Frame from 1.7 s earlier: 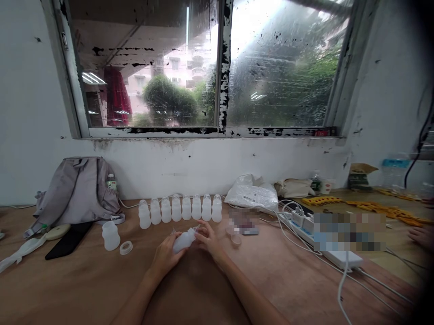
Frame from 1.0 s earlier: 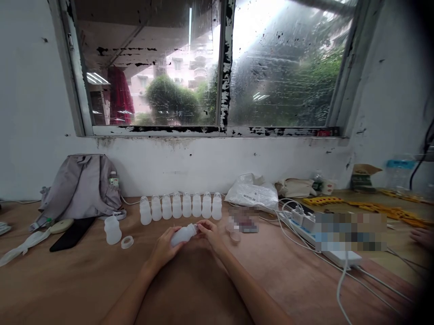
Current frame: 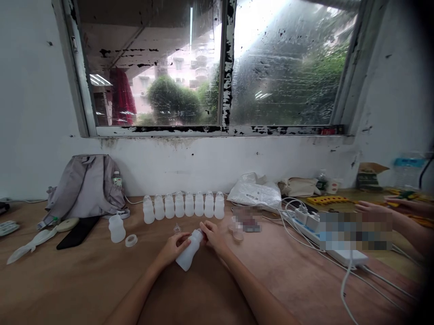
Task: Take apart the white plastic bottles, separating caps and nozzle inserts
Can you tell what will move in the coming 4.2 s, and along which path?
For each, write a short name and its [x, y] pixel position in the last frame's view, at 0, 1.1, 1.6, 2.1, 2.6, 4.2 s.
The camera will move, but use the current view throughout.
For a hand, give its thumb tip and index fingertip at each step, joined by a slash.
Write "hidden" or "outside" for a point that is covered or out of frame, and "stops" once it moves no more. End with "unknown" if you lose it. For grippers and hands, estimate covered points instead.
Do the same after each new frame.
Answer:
white plastic bottle: [189, 253] [188, 243] [184, 242] [187, 239] [185, 234] [186, 242]
white collar with clear nozzle: [197, 236] [197, 233] [192, 228] [194, 227] [193, 226] [196, 232]
clear plastic cap: [239, 237] [239, 237] [239, 237] [239, 237] [222, 218] [200, 229]
right hand: [200, 222]/[205, 232] [197, 225]/[195, 232] [195, 229]/[193, 225] [196, 228]/[194, 223] [219, 217]/[217, 216] [202, 227]/[199, 224]

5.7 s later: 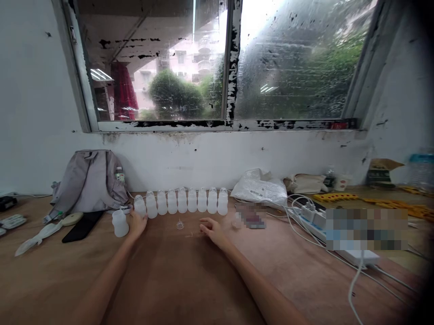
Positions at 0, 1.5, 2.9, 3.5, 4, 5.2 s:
clear nozzle insert: [180, 225] hidden [195, 227] stops
left hand: [147, 215]/[136, 207] [150, 230]/[152, 223] [189, 223]/[189, 226] [191, 224]/[193, 224] [193, 226]/[195, 225] [190, 236]/[194, 229]
right hand: [201, 225]/[200, 222] [191, 232]/[191, 228] [196, 230]/[194, 225] [198, 227]/[197, 226] stops

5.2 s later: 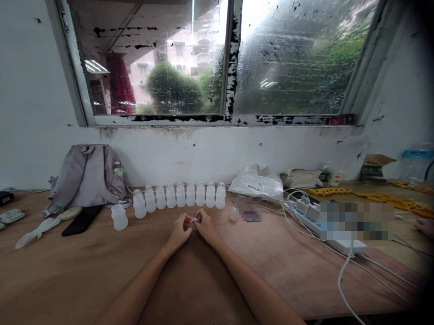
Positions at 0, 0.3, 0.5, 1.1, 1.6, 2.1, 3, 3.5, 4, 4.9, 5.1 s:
white plastic bottle: [119, 218] [119, 218] [119, 218] [119, 218] [119, 218] [119, 218] [120, 219] [152, 220] [182, 221] stops
left hand: [188, 229]/[193, 222] [189, 229]/[193, 223] [189, 230]/[193, 223] [191, 225]/[192, 224] [187, 221]/[189, 219] [186, 222]/[189, 219] [126, 201]/[110, 195] unknown
right hand: [197, 222]/[197, 218] [198, 222]/[197, 219] [198, 222]/[196, 219] [196, 224]/[194, 221] [195, 214]/[196, 218] [195, 215]/[196, 218] [198, 214]/[199, 218] [200, 212]/[200, 217] [199, 211]/[199, 213] [198, 211]/[201, 219] [195, 214]/[197, 217]

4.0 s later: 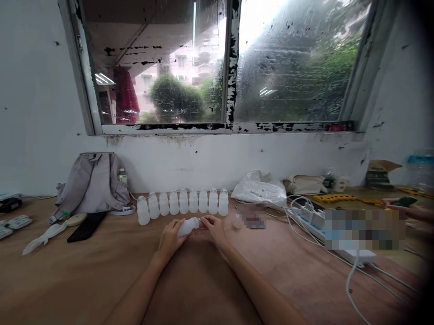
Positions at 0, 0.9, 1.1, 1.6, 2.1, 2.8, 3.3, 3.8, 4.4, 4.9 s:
white plastic bottle: [185, 228] [187, 232] [186, 231] [187, 231] [188, 238] [191, 238] [188, 228] [191, 233] [191, 234] [169, 211]
clear nozzle insert: [200, 222] [200, 225] [199, 225] [199, 223] [199, 219] [200, 216] [195, 214] [203, 222] hidden hidden
clear plastic cap: [237, 223] [237, 223] [237, 223] [237, 223] [237, 223] [237, 223] [235, 220] [209, 217] [200, 223] [173, 195]
left hand: [188, 234]/[186, 221] [189, 238]/[190, 223] [188, 237]/[189, 222] [190, 237]/[190, 224] [191, 230]/[195, 232] [194, 232]/[198, 236] [194, 233]/[190, 224] [193, 239]/[192, 225] [192, 242]/[190, 228] [172, 219]/[167, 205]
right hand: [202, 219]/[202, 221] [201, 219]/[204, 227] [198, 222]/[200, 225] [201, 220]/[201, 222] [201, 218]/[198, 219] [201, 224]/[194, 222] [231, 211]/[230, 208] [214, 210]/[213, 216] [200, 221]/[200, 226] [212, 210]/[205, 214]

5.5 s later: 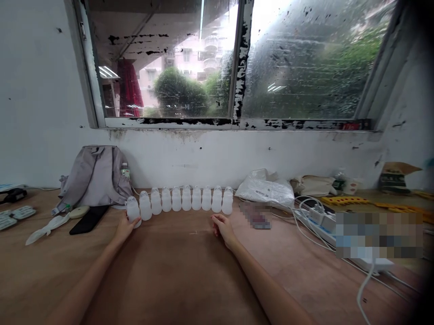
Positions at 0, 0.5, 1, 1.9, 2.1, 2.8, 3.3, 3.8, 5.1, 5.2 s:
white plastic bottle: [227, 202] [227, 202] [227, 202] [228, 201] [229, 202] [193, 226] [202, 230] [206, 229] [187, 218] [187, 218]
clear plastic cap: [228, 190] [228, 190] [228, 190] [229, 190] [231, 191] [206, 214] [216, 221] [221, 219] [226, 213] [227, 216]
white collar with clear nozzle: hidden hidden hidden hidden hidden [203, 217] [213, 223] [217, 221] [193, 206] [193, 206]
left hand: [139, 215]/[132, 212] [162, 212]/[158, 201] [191, 227]/[192, 224] [188, 227]/[192, 227] [188, 227]/[193, 227] [195, 234]/[194, 217] [200, 239]/[202, 224] [207, 238]/[206, 228] [190, 219]/[190, 222] [189, 218]/[189, 222]
right hand: [212, 216]/[212, 218] [211, 217]/[212, 219] [212, 217]/[212, 218] [224, 205]/[232, 200] [225, 204]/[234, 202] [203, 216]/[199, 218] [215, 213]/[216, 221] [222, 212]/[223, 220] [227, 216]/[227, 209] [228, 219]/[228, 212]

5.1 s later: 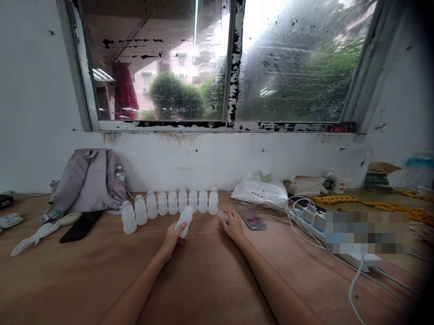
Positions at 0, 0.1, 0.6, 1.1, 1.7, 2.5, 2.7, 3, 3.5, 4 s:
white plastic bottle: [184, 222] [183, 222] [184, 222] [184, 223] [185, 222] [199, 236] [200, 237] [198, 239] [191, 233] [191, 232]
white collar with clear nozzle: [189, 209] [189, 209] [189, 209] [189, 210] [191, 210] [210, 226] [211, 230] [210, 224] [204, 221] [207, 219]
left hand: [186, 222]/[186, 226] [186, 222]/[186, 225] [186, 222]/[186, 225] [187, 223]/[186, 225] [188, 224]/[187, 227] [201, 244]/[200, 229] [204, 246]/[203, 234] [193, 227]/[205, 242] [186, 225]/[197, 238] [185, 221]/[197, 236]
right hand: [223, 218]/[224, 212] [225, 221]/[224, 214] [219, 220]/[223, 214] [220, 227]/[226, 222] [219, 225]/[222, 221] [205, 218]/[206, 225] [206, 219]/[210, 226] [206, 216]/[207, 222] [210, 214]/[211, 222] [214, 213]/[210, 213]

